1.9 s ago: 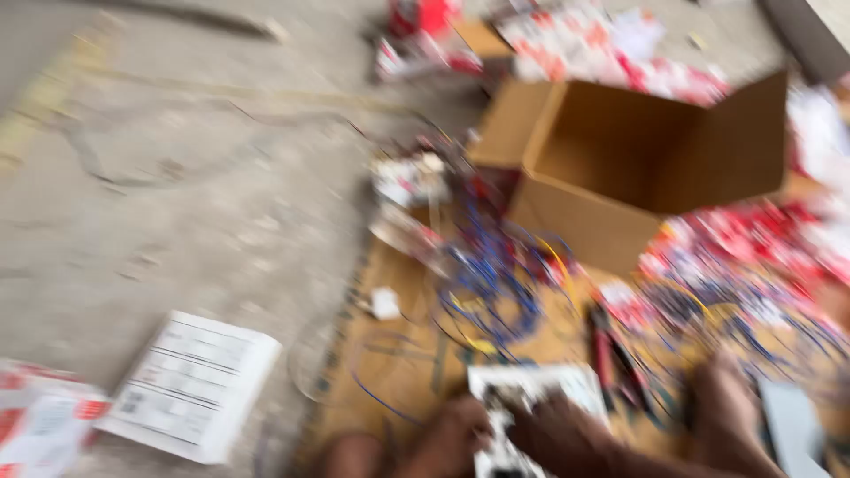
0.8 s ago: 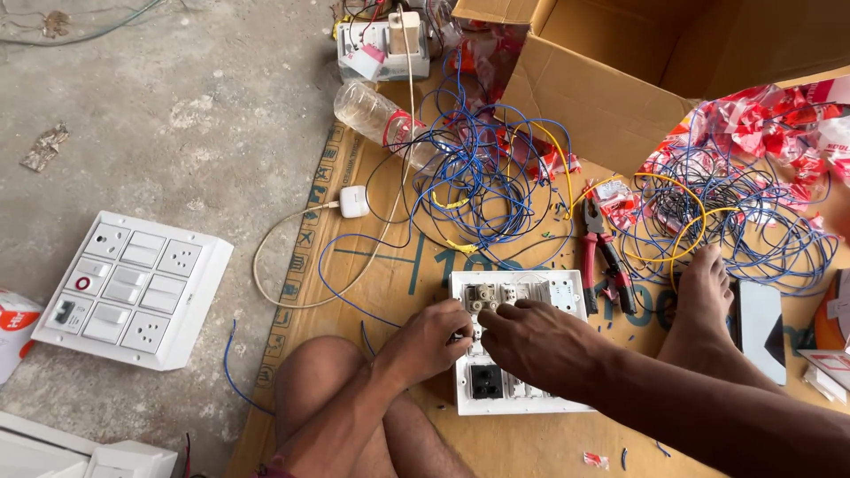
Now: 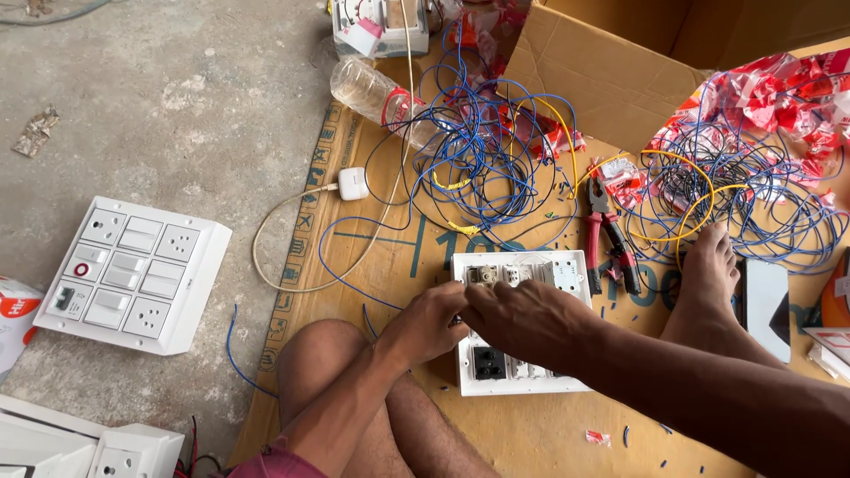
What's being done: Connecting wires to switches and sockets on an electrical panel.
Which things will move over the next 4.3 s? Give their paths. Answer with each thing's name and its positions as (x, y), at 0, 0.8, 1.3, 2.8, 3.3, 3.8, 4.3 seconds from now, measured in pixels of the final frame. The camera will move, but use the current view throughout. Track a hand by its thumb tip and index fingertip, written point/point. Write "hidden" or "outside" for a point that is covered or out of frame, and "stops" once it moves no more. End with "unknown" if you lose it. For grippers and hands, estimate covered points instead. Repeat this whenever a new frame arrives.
right hand: (498, 321)/(502, 313) (496, 326)/(495, 314) (501, 323)/(509, 318) (487, 334)/(498, 340) (486, 334)/(476, 332) (487, 341)/(489, 342) (496, 320)/(490, 314)

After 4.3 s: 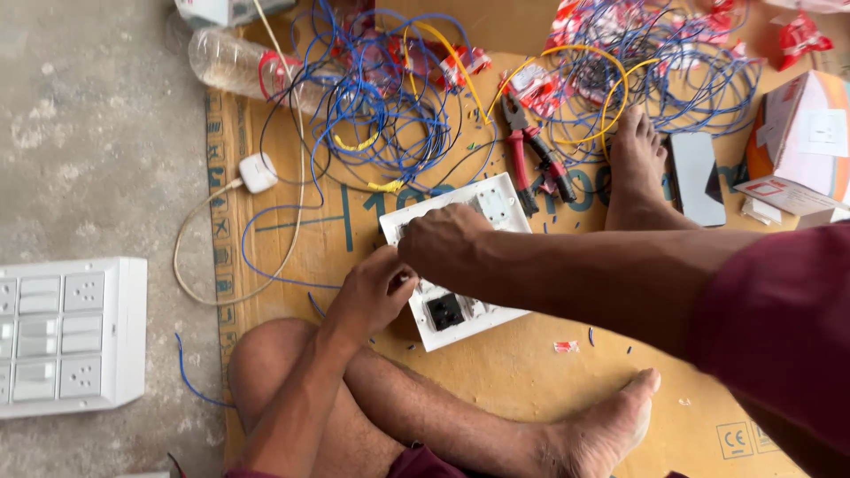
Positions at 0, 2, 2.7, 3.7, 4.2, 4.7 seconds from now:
open white switch panel: (462, 259) (480, 253) (468, 264) (464, 257) stops
long blue wire: (244, 236) hidden (533, 201) (541, 197) stops
left hand: (412, 282)/(410, 269) (406, 325)/(410, 316) (468, 304)/(466, 297) (472, 299)/(469, 292) (470, 298)/(469, 288) (496, 292)/(486, 285)
right hand: (438, 263)/(431, 259) (590, 162)/(593, 147) (544, 280)/(534, 275) (503, 284)/(502, 284) stops

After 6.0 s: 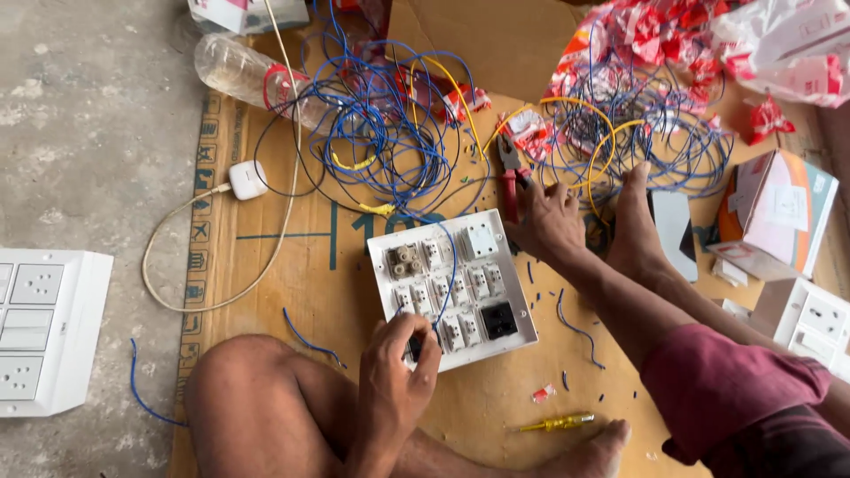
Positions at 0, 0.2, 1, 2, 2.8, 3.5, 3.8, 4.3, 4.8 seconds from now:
red and black pliers: (514, 178) (516, 180) (509, 430) (468, 409) (472, 400) (545, 334) (538, 327) stops
long blue wire: (450, 242) (448, 243) (471, 252) (483, 268) (477, 263) (440, 269) stops
left hand: (430, 335)/(425, 337) (430, 335)/(424, 337) (439, 349)/(433, 345) (451, 366)/(447, 362) (452, 362)/(449, 358) (440, 350)/(440, 336) (437, 356)/(443, 339) (431, 346)/(428, 339) (430, 347)/(425, 336)
right hand: (500, 227)/(529, 194) (525, 206)/(550, 195) outside/(467, 453) (455, 438)/(459, 393) (455, 420)/(458, 404) (532, 375)/(556, 344) (479, 353)/(484, 326) (461, 339)/(462, 329) (462, 341)/(460, 327)

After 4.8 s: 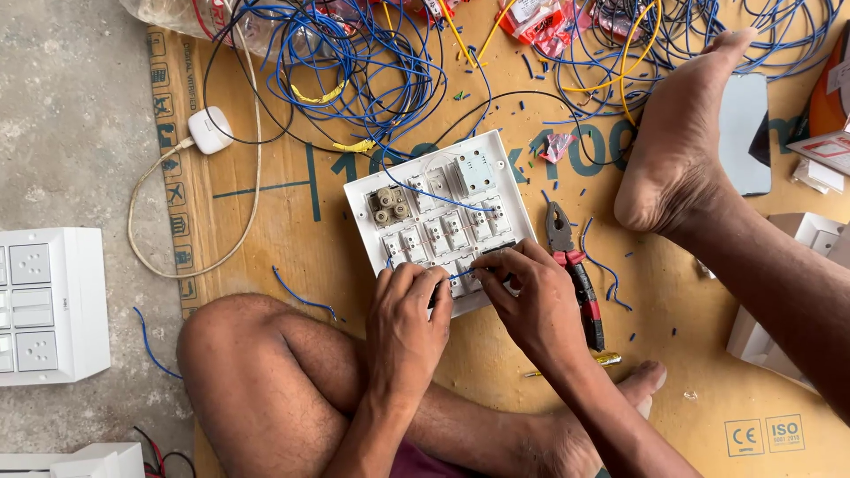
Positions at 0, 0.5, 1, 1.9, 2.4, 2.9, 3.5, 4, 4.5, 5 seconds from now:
red and black pliers: (567, 262) (567, 262) (567, 262) (567, 262) (586, 263) (501, 326) (472, 309) (473, 304) (474, 307) (451, 285)
short blue wire: (454, 276) (453, 279) (453, 278) (457, 279) (457, 282) (446, 254) (450, 267) (452, 263) (458, 264) (426, 242)
left hand: (446, 285)/(440, 274) (444, 286)/(440, 279) (445, 286)/(440, 281) (449, 289)/(444, 283) (447, 287)/(441, 281) (434, 269)/(430, 267) (440, 277)/(434, 274) (438, 276)/(434, 273) (441, 284)/(441, 281) (412, 254)/(414, 256)
right hand: (481, 277)/(479, 261) (482, 279)/(479, 267) (481, 278)/(478, 267) (529, 266)/(526, 250) (574, 279)/(596, 259) (489, 362)/(485, 325) (470, 344)/(477, 313) (475, 341)/(481, 307) (470, 346)/(478, 315) (456, 318)/(471, 296)

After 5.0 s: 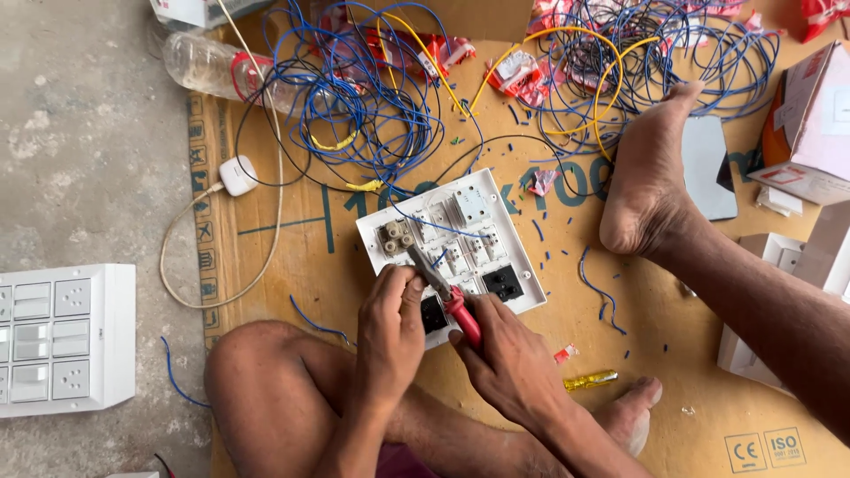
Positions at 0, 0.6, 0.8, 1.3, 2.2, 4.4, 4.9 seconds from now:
red and black pliers: (453, 300) (443, 297) (447, 306) (443, 319) (607, 162) (683, 398) (683, 398)
short blue wire: (430, 267) (423, 260) (421, 265) (411, 263) (392, 301) hidden hidden
left hand: (418, 276)/(419, 279) (425, 281)/(424, 287) (448, 286)/(421, 290) (439, 278)/(403, 303) (421, 281)/(398, 322) unknown
right hand: (458, 335)/(471, 316) (454, 319)/(467, 303) (458, 314)/(466, 294) (452, 313)/(454, 286) (538, 233)/(542, 211) unknown

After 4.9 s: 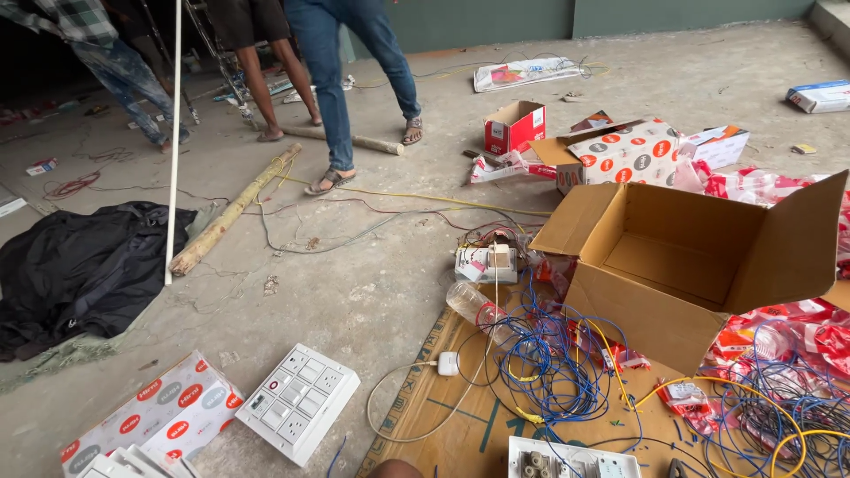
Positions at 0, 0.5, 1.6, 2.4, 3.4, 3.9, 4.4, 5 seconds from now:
open white switch panel: (571, 463) outside outside outside outside outside outside (600, 473)

